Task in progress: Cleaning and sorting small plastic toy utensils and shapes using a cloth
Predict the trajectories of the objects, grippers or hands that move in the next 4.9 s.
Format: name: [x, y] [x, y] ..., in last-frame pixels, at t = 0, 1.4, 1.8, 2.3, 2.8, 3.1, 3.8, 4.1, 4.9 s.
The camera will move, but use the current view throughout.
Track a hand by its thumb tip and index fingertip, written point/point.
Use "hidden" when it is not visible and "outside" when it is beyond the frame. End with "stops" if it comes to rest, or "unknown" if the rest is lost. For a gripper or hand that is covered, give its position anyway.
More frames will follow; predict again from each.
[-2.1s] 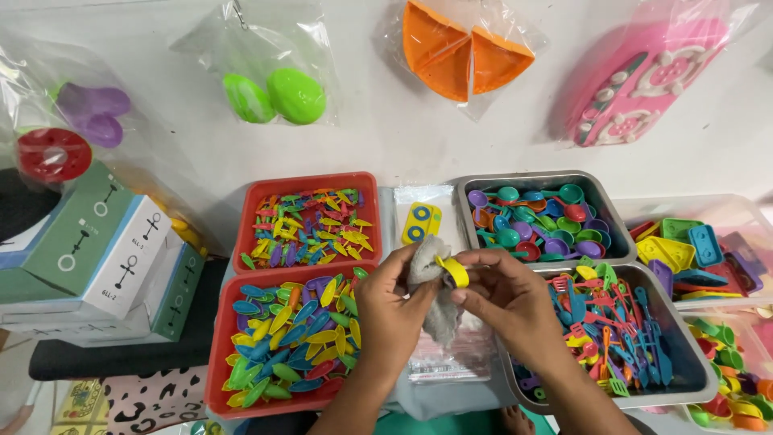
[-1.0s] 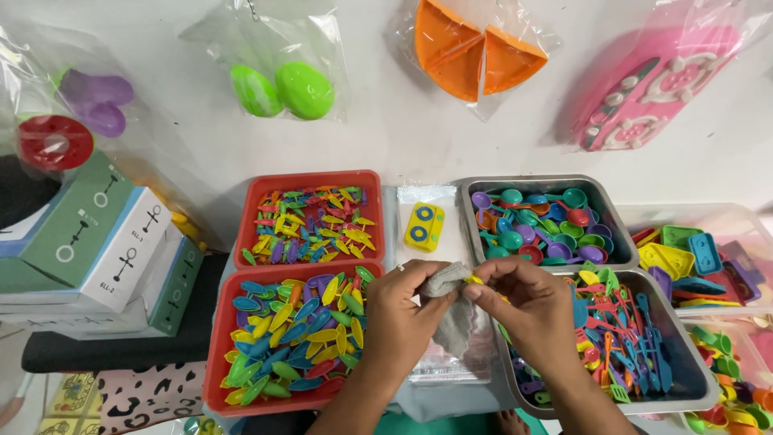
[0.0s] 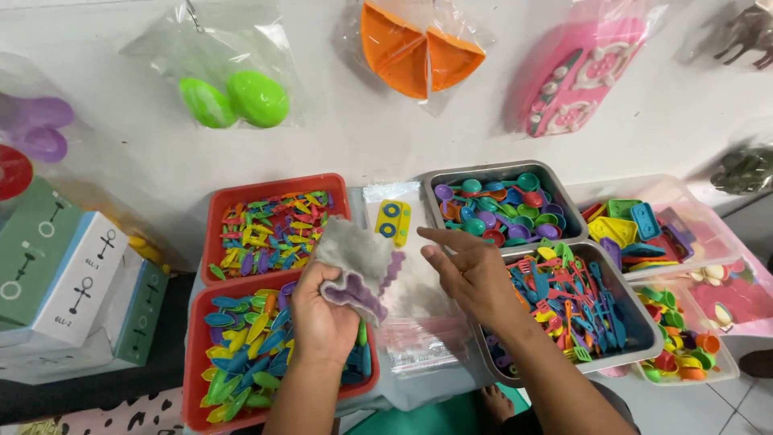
grey and purple cloth: [356, 266] [337, 243] [332, 243] [388, 258] [413, 279] [413, 269] [427, 261] [419, 260] [414, 263]
teal toy pan: hidden hidden hidden [468, 251] [439, 270] [446, 254] hidden hidden hidden
left hand: [339, 266]/[335, 236] [323, 245]/[332, 232] [315, 245]/[329, 236] [371, 252]/[390, 255] [422, 282]/[423, 271] [409, 267]/[416, 268] [418, 274]/[409, 249] [413, 272]/[412, 261] [404, 278]/[423, 269]
right hand: [428, 247]/[441, 290] [538, 216]/[523, 209] [492, 226]/[492, 214] [480, 274]/[480, 257] [439, 295]/[455, 252] [449, 270]/[445, 248] [451, 277]/[444, 266] [446, 283]/[442, 269] [438, 288]/[428, 272]

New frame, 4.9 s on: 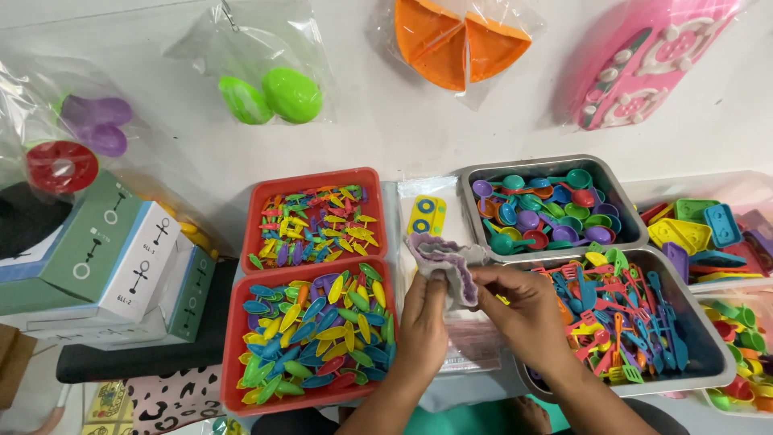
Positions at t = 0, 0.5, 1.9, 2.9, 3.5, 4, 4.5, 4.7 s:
grey and purple cloth: [447, 266] [447, 266] [475, 296] [442, 267] [445, 255] [486, 287] [492, 294] [469, 276]
teal toy pan: hidden [435, 252] hidden hidden [439, 246] [476, 255] [515, 265] [575, 238]
left hand: [436, 281]/[456, 273] [438, 284]/[458, 277] [453, 304]/[467, 261] [432, 272]/[433, 257] [447, 265]/[453, 261] [479, 299]/[474, 304] [482, 299]/[491, 293] [445, 283]/[466, 263]
right hand: [471, 294]/[461, 277] [468, 299]/[458, 281] [497, 305]/[485, 292] [479, 306]/[471, 289] [496, 279]/[491, 266] [510, 288]/[498, 269] [514, 277]/[503, 258] [561, 245]/[544, 239]

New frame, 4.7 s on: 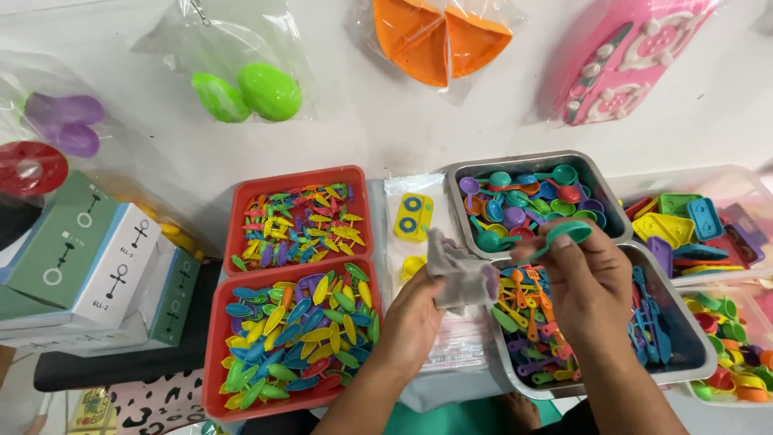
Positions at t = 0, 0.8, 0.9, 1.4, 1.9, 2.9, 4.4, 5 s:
grey and purple cloth: [460, 273] [442, 271] [446, 274] [334, 246] [351, 234] [359, 233] [402, 247] [497, 271]
teal toy pan: [568, 234] [437, 253] [439, 258] [451, 280] [410, 243] stops
yellow toy utensil set: hidden hidden hidden hidden hidden [523, 291] hidden [544, 292]
orange toy utensil set: hidden hidden hidden hidden hidden [549, 287] [563, 269] [572, 272]
left hand: [436, 281]/[458, 260] [441, 276]/[454, 259] [438, 281]/[449, 261] [282, 232]/[312, 212] [326, 231]/[340, 210] [359, 241]/[351, 220] [398, 246]/[397, 226] [524, 298]/[512, 267]
right hand: [553, 242]/[536, 236] [465, 294]/[462, 286] [467, 293]/[464, 289] [472, 285]/[467, 275] [502, 244]/[500, 225] [573, 304]/[559, 281] [581, 261]/[576, 256] [580, 270]/[566, 265]

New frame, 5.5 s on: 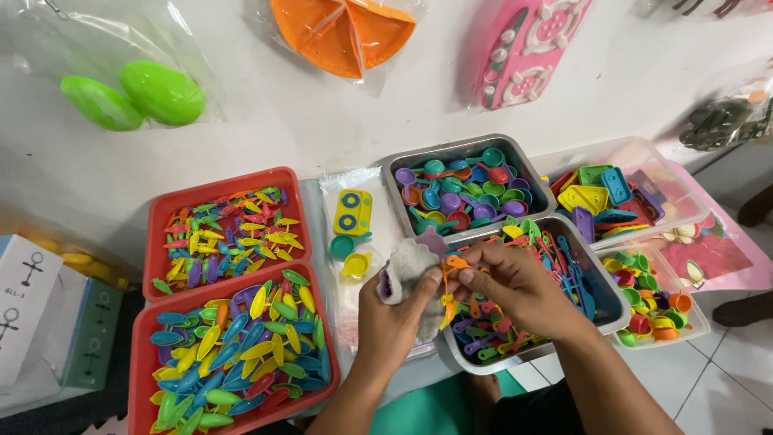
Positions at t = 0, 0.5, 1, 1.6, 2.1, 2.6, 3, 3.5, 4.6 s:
grey and purple cloth: [412, 275] [374, 257] [353, 249] [398, 271] [371, 267] [374, 289] [369, 287] [373, 282] [375, 288]
yellow toy utensil set: [448, 307] [417, 282] [404, 275] [420, 306] [425, 232] [404, 270] [388, 250] [398, 257] [402, 286]
left hand: [435, 281]/[431, 271] [396, 266]/[392, 259] [381, 262]/[370, 256] [411, 283]/[388, 301] [346, 262]/[363, 254] [372, 280]/[378, 285] [368, 274]/[370, 268] [361, 270]/[377, 284] [389, 295]/[389, 286]
right hand: [465, 276]/[454, 278] [469, 257]/[461, 258] [461, 265]/[451, 258] [442, 293]/[440, 263] [427, 257]/[430, 240] [391, 280]/[394, 237] [388, 284]/[402, 231] [388, 285]/[387, 246] [405, 272]/[402, 250]

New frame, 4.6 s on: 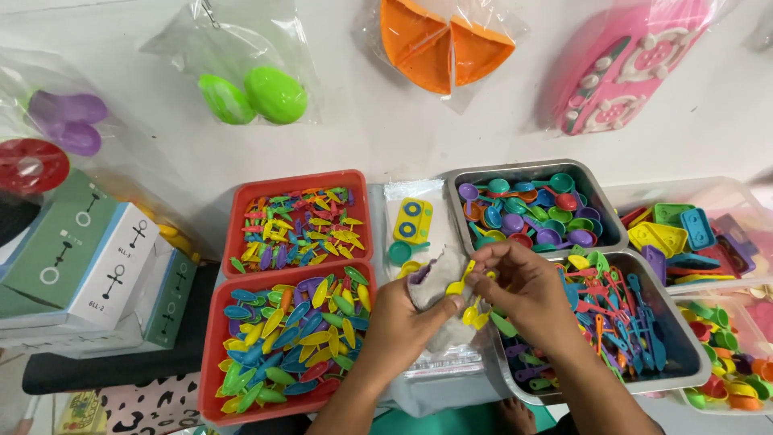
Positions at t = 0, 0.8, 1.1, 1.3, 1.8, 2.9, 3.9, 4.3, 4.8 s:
grey and purple cloth: [442, 294] [464, 302] [459, 298] [460, 294] [454, 287] [437, 278] stops
yellow toy utensil set: [467, 296] [493, 308] [495, 313] [497, 319] [473, 326] [471, 265] [470, 278] [470, 258] [473, 269]
left hand: [457, 303]/[455, 294] [459, 304]/[467, 308] [457, 306]/[456, 305] [458, 309]/[462, 309] [455, 297]/[459, 293] [440, 286]/[447, 270] [453, 295]/[451, 274] [445, 287]/[446, 278] [438, 289]/[446, 283]
right hand: [472, 282]/[471, 260] [487, 279]/[486, 258] [485, 292]/[480, 271] [481, 292]/[474, 277] [479, 293]/[464, 282] [479, 273]/[475, 263] [472, 285]/[466, 282] [483, 274]/[479, 266] [481, 279]/[476, 270]

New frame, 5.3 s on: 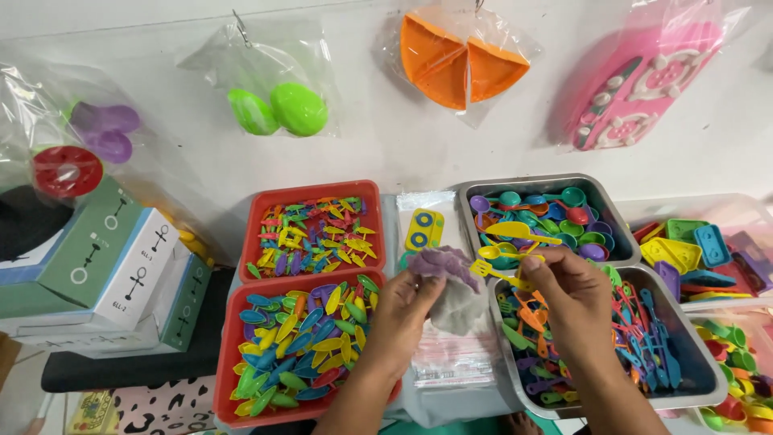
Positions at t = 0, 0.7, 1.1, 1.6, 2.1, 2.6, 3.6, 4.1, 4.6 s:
grey and purple cloth: [449, 285] [449, 294] [444, 280] [446, 286] [478, 317] [461, 306] [472, 313] [459, 296] [472, 303]
yellow toy utensil set: [507, 251] [481, 258] [487, 249] [457, 247] [514, 317] [513, 304] [498, 282] [479, 272] [483, 266]
left hand: [443, 282]/[452, 271] [456, 295]/[456, 281] [445, 283]/[452, 275] [451, 283]/[458, 275] [487, 317]/[486, 314] [472, 308]/[476, 300] [445, 315]/[455, 306] [451, 309]/[462, 298] [445, 316]/[456, 314]
right hand: [529, 264]/[521, 262] [485, 305]/[485, 295] [490, 292]/[494, 283] [498, 285]/[498, 284] [501, 297]/[496, 290] [519, 274]/[515, 272] [506, 261]/[509, 256] [496, 282]/[494, 274] [498, 280]/[500, 272]

